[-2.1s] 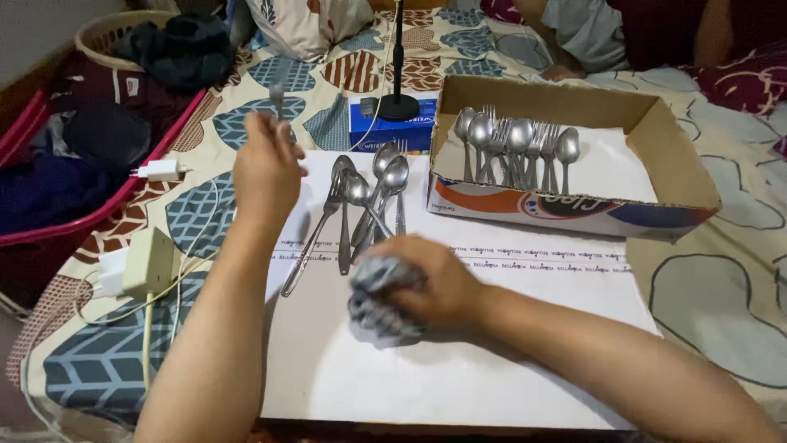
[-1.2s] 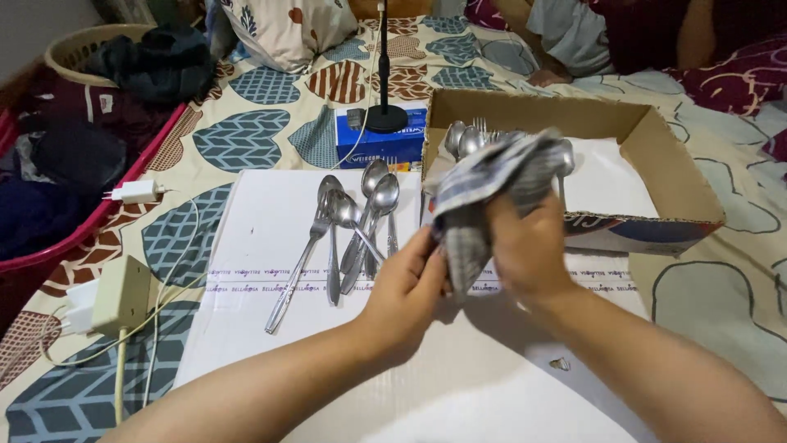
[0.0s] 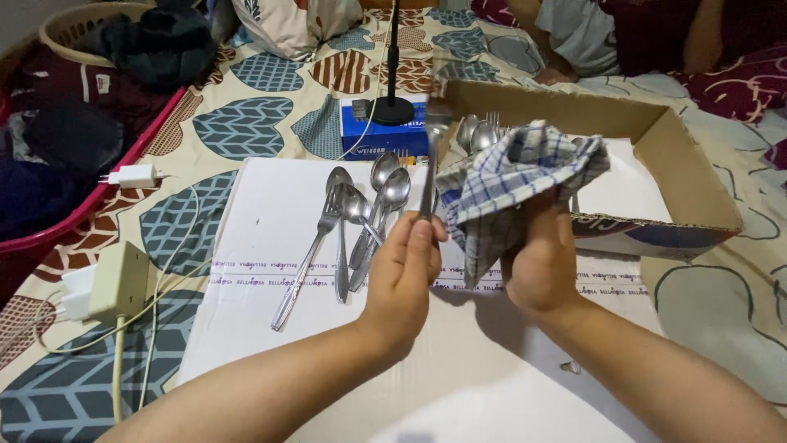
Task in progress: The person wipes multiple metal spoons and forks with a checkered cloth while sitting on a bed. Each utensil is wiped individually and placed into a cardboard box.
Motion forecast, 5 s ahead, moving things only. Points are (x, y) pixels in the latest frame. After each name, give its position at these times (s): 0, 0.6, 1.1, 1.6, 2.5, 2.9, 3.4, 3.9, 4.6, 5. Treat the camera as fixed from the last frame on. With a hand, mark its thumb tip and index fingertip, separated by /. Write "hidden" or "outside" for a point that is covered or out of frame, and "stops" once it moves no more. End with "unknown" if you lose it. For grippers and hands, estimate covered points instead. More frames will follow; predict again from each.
blue and white checkered cloth: (510, 182) (512, 196) (510, 203) (523, 195) (522, 196) (505, 207) (527, 197) (530, 197) (485, 226) (470, 239)
metal fork: (432, 166) (524, 189) (518, 191) (511, 202) (513, 199) (517, 190) (515, 203) (524, 193) (510, 206) (505, 209)
left hand: (417, 225)/(443, 240) (467, 261)/(479, 275) (465, 265)/(477, 285) (459, 252)/(473, 263) (460, 253)/(470, 269) (458, 250)/(467, 269) (465, 254)/(479, 270) (464, 255)/(477, 271) (458, 268)/(456, 295) (450, 282)/(453, 300)
right hand: (537, 197)/(514, 190) (532, 168)/(522, 146) (520, 180)/(517, 149) (550, 167)/(537, 140) (545, 166)/(536, 144) (522, 183)/(512, 159) (561, 174)/(547, 150) (553, 176)/(546, 152) (493, 208)/(492, 180) (483, 217)/(478, 203)

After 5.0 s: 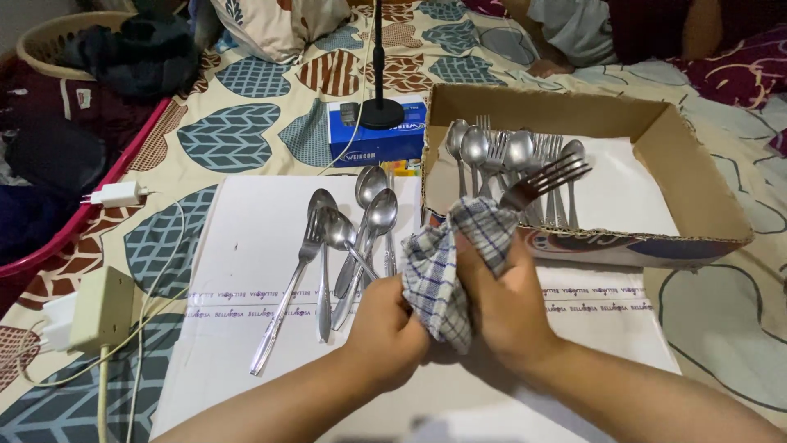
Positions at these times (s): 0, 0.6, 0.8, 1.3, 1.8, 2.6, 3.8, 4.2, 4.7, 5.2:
blue and white checkered cloth: (449, 261) (507, 241) (481, 251) (454, 263) (451, 259) (520, 218) (450, 264) (482, 246) (473, 248) (458, 255)
metal fork: (486, 228) (517, 237) (504, 235) (494, 226) (485, 219) (538, 206) (492, 201) (507, 214) (489, 226) (468, 235)
left hand: (428, 310)/(432, 329) (442, 291)/(458, 307) (434, 295)/(415, 320) (443, 314)/(428, 325) (430, 294)/(422, 310) (448, 287)/(448, 318) (432, 306)/(429, 321) (444, 302)/(426, 329) (428, 278)/(451, 286) (426, 287)/(436, 297)
right hand: (461, 238)/(458, 219) (546, 204)/(522, 181) (501, 231)/(491, 192) (462, 247)/(457, 215) (464, 228)/(461, 218) (567, 182)/(540, 157) (463, 232)/(456, 211) (507, 213)/(479, 194) (497, 210)/(482, 197) (468, 227)/(460, 214)

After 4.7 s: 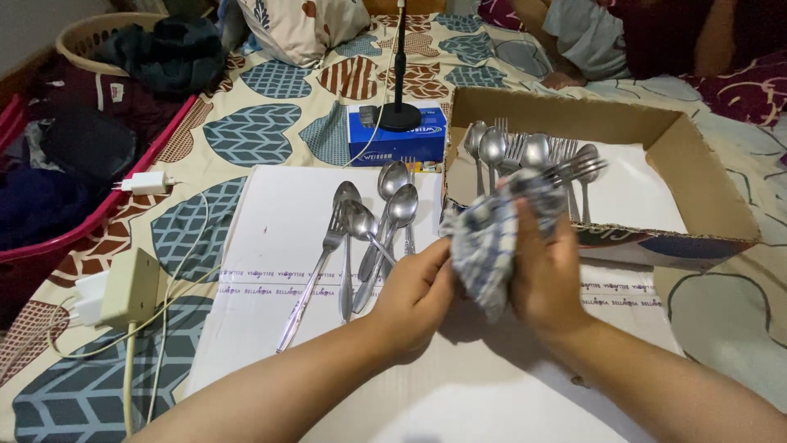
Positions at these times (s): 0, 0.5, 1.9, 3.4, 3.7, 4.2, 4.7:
blue and white checkered cloth: (496, 234) (481, 240) (499, 225) (493, 248) (495, 240) (499, 236) (483, 239)
metal fork: (510, 215) (490, 224) (511, 217) (486, 226) (478, 226) (458, 223) (467, 208)
left hand: (452, 263)/(473, 270) (448, 272)/(457, 282) (460, 259)/(473, 279) (455, 285)/(461, 267) (453, 274)/(457, 278) (428, 271)/(437, 281) (436, 260)/(445, 273)
right hand: (520, 198)/(505, 188) (492, 214)/(484, 203) (528, 192)/(509, 183) (492, 226)/(495, 208) (506, 223)/(506, 214) (488, 231)/(506, 220) (477, 237)/(490, 226)

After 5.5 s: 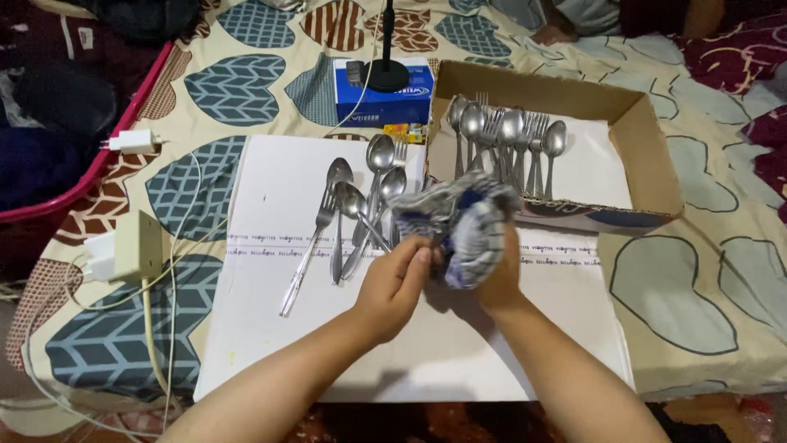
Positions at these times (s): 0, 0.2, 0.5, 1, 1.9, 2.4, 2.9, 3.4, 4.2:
blue and white checkered cloth: (467, 225) (477, 227) (438, 243) (445, 249) (441, 255) (447, 255) (449, 254) (453, 258) (508, 222)
metal fork: (457, 224) (455, 219) (446, 229) (454, 222) (449, 222) (457, 223) (483, 206) (484, 206) (495, 224)
left hand: (425, 250)/(441, 256) (424, 254)/(443, 257) (427, 295)/(436, 315) (426, 262)/(438, 277) (424, 262)/(437, 272) (422, 267)/(439, 269) (424, 264)/(422, 284) (428, 262)/(422, 286) (438, 270)/(408, 295)
right hand: (460, 224)/(446, 207) (467, 225)/(456, 200) (443, 234)/(447, 203) (445, 234)/(446, 212) (441, 237)/(441, 219) (448, 235)/(446, 223) (451, 239)/(448, 225) (454, 237)/(450, 218) (537, 198)/(529, 193)

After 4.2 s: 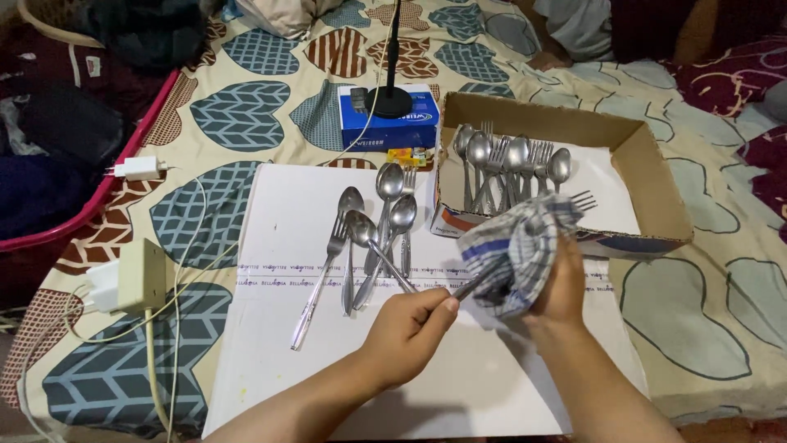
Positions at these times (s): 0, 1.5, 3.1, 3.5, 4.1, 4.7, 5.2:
blue and white checkered cloth: (519, 250) (454, 295) (451, 287) (445, 281) (484, 214) (567, 212) (475, 261)
metal fork: (510, 255) (427, 264) (421, 248) (415, 244) (425, 251) (424, 225) (470, 260)
left hand: (452, 302)/(422, 328) (444, 300)/(447, 271) (436, 293)/(441, 261) (428, 282)/(436, 254) (408, 272)/(411, 259) (406, 255)/(415, 252) (446, 288)/(448, 292)
right hand: (549, 226)/(539, 220) (590, 362)/(554, 306) unknown

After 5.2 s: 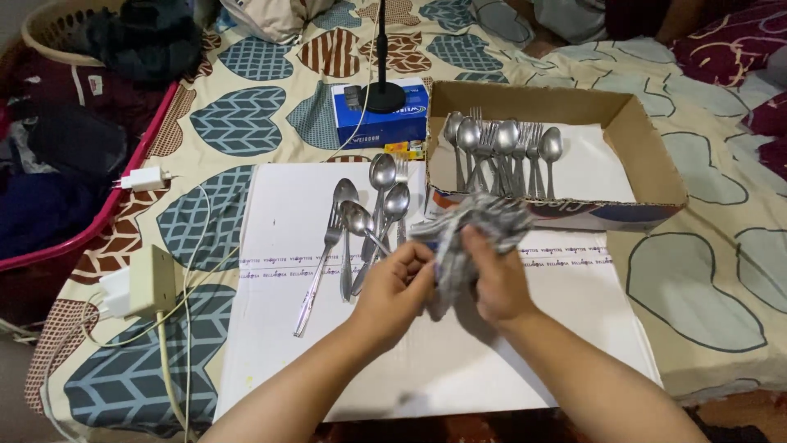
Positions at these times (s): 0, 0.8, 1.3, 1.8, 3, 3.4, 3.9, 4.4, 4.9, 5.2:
blue and white checkered cloth: (467, 240) (451, 251) (460, 251) (472, 246) (452, 229) (479, 215) (482, 224) (495, 217) (453, 259) (491, 231)
metal fork: (461, 237) (475, 209) (483, 216) (470, 233) (447, 195) (469, 226) (467, 228) (471, 228) (463, 227) (490, 216)
left hand: (440, 267)/(442, 270) (422, 267)/(424, 291) (431, 276)/(430, 299) (428, 267)/(442, 290) (420, 252)/(438, 248) (441, 276)/(454, 267) (430, 267)/(451, 262) (435, 269)/(455, 267) (432, 267)/(449, 253) (434, 267)/(450, 273)
right hand: (467, 225)/(459, 215) (439, 235)/(438, 213) (459, 226)/(461, 206) (484, 218)/(481, 202) (448, 210)/(454, 190) (478, 195)/(495, 165) (480, 203)/(493, 171) (501, 197)/(509, 170) (445, 233)/(430, 228) (496, 201)/(481, 189)

